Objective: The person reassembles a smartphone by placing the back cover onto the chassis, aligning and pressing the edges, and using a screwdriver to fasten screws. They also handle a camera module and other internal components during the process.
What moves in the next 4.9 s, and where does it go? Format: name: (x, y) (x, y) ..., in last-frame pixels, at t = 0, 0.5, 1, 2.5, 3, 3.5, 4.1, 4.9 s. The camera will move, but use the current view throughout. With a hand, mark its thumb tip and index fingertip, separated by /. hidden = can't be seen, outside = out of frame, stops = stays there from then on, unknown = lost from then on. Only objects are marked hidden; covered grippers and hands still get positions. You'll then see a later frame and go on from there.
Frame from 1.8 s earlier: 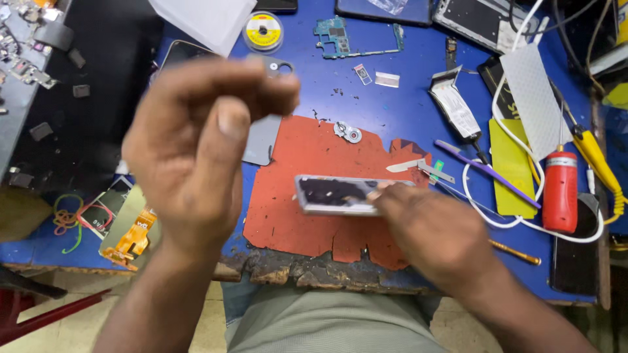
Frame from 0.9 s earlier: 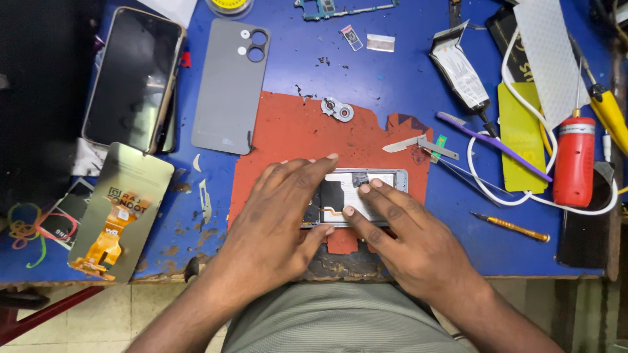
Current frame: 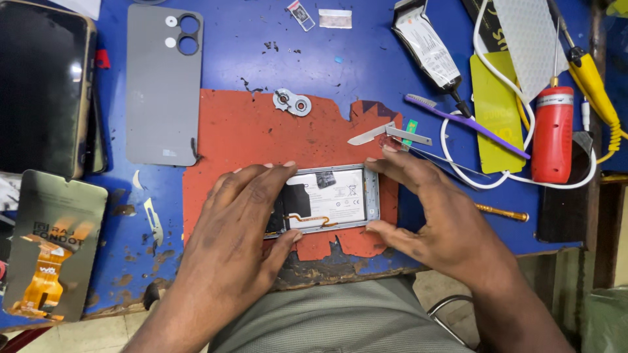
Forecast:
gold precision screwdriver: (496, 212) (496, 212) (498, 213) (403, 99) (411, 125) (416, 128) (421, 126) (424, 137)
left hand: (297, 236)/(286, 162) (297, 238)/(288, 163) (298, 239)/(294, 163) (326, 141)/(323, 118) (326, 150)/(328, 143) (326, 153)/(329, 146) (324, 154)/(326, 144) (324, 153)/(322, 142)
right hand: (369, 229)/(389, 146) (387, 229)/(396, 169) (487, 221)/(498, 208) (397, 107)/(444, 77) (404, 133)/(454, 113) (409, 135)/(458, 114) (414, 134)/(463, 113) (410, 141)/(472, 113)

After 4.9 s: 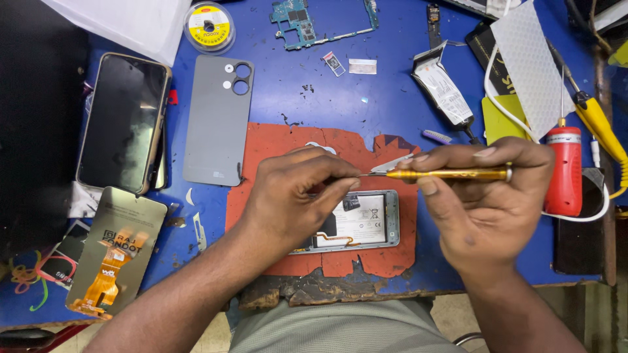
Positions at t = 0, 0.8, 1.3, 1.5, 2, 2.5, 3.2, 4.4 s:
gold precision screwdriver: (444, 174) (448, 208) (448, 208) (431, 210) (433, 207) (435, 206) (426, 207) (441, 224)
left hand: (353, 183)/(351, 173) (354, 228)/(358, 219) (354, 225)/(356, 219) (353, 225)/(356, 217) (349, 226)/(356, 219) (351, 222)/(356, 218) (351, 223)/(354, 217) (372, 226)/(360, 210)
right hand: (431, 176)/(486, 155) (429, 215)/(469, 199) (432, 212)/(465, 196) (415, 215)/(441, 205) (408, 216)/(426, 201) (407, 214)/(432, 200) (407, 222)/(422, 206) (418, 229)/(466, 215)

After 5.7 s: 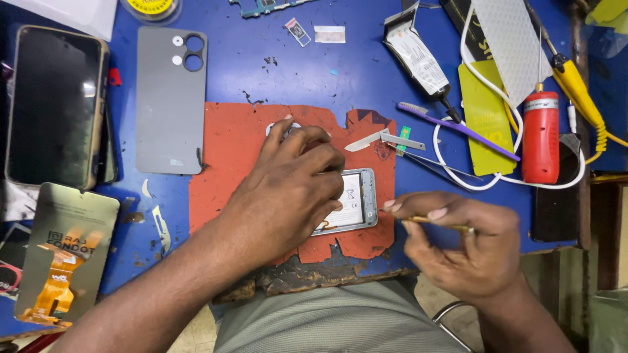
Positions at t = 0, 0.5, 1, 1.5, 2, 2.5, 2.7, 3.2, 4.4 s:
gold precision screwdriver: (432, 222) (416, 230) (403, 231) (393, 232) hidden hidden hidden hidden (398, 214)
left hand: (337, 209)/(334, 191) (337, 210)/(334, 189) (337, 210)/(336, 189) (336, 208)/(335, 187) (334, 206)/(336, 185) (335, 207)/(336, 184) (334, 207)/(335, 185) (334, 206)/(335, 185) (253, 126)/(243, 120)
right hand: (404, 221)/(439, 208) (396, 230)/(430, 219) (390, 233)/(417, 222) (389, 248)/(403, 235) (382, 250)/(395, 234) (381, 248)/(394, 233) (383, 251)/(387, 234) (379, 243)/(386, 221) (395, 208)/(389, 198)

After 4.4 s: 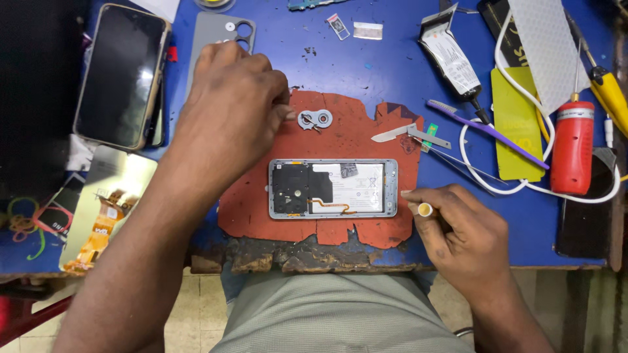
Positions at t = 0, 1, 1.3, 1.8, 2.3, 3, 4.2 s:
gold precision screwdriver: (420, 208) (385, 219) (381, 221) (385, 252) (376, 254) (362, 243) (353, 231)
left hand: (289, 110)/(281, 104) (320, 232)/(326, 214) (316, 240)/(331, 215) (321, 243)/(330, 215) (324, 241)/(333, 217) (324, 240)/(333, 217) (328, 234)/(333, 209)
right hand: (417, 202)/(412, 192) (387, 225)/(372, 206) (383, 227)/(368, 207) (387, 250)/(374, 219) (389, 253)/(373, 219) (363, 236)/(358, 216) (353, 241)/(356, 220)

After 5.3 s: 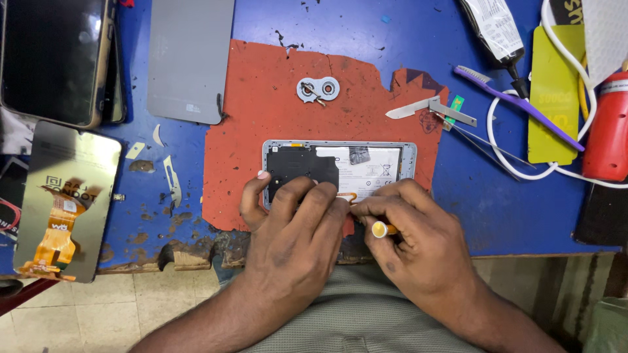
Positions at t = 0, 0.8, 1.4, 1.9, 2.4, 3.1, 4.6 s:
gold precision screwdriver: (384, 228) (397, 236) (391, 248) (387, 252) (413, 250) (384, 252) (454, 203)
left hand: (338, 225)/(338, 199) (337, 220)/(340, 196) (338, 221)/(339, 198) (338, 221)/(339, 197) (324, 226)/(335, 198) (304, 227)/(324, 191) (326, 236)/(347, 198)
right hand: (368, 224)/(360, 207) (377, 222)/(369, 201) (372, 225)/(366, 202) (369, 228)/(361, 206) (393, 215)/(378, 194) (368, 225)/(352, 198) (442, 186)/(444, 170)

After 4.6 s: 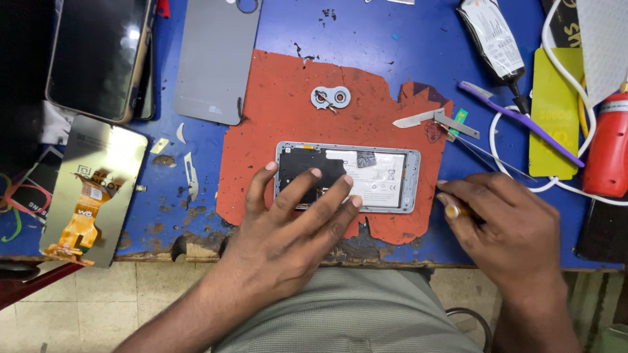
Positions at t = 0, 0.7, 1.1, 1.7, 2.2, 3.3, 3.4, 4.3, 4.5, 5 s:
smartphone without back cover: (347, 177) (339, 178) (337, 199) outside (371, 82) (405, 134) (409, 129) (470, 39) (465, 34) (448, 61)
gold precision screwdriver: (455, 211) (469, 198) (478, 189) stops
left hand: (331, 238)/(353, 202) (314, 233)/(308, 146) (320, 241)/(311, 183) outside (362, 47)/(359, 37) (393, 124)/(391, 105) (395, 127)/(399, 106) (386, 96)/(391, 68) (378, 79)/(380, 41) (370, 83)/(380, 46)
right hand: (445, 196)/(447, 180) (389, 204)/(398, 173) (369, 233)/(363, 183) (413, 66)/(396, 43) (383, 106)/(381, 65) (445, 121)/(450, 80) (446, 123)/(451, 88) (607, 14)/(619, 2) (588, 27)/outside (502, 78)/(528, 47)

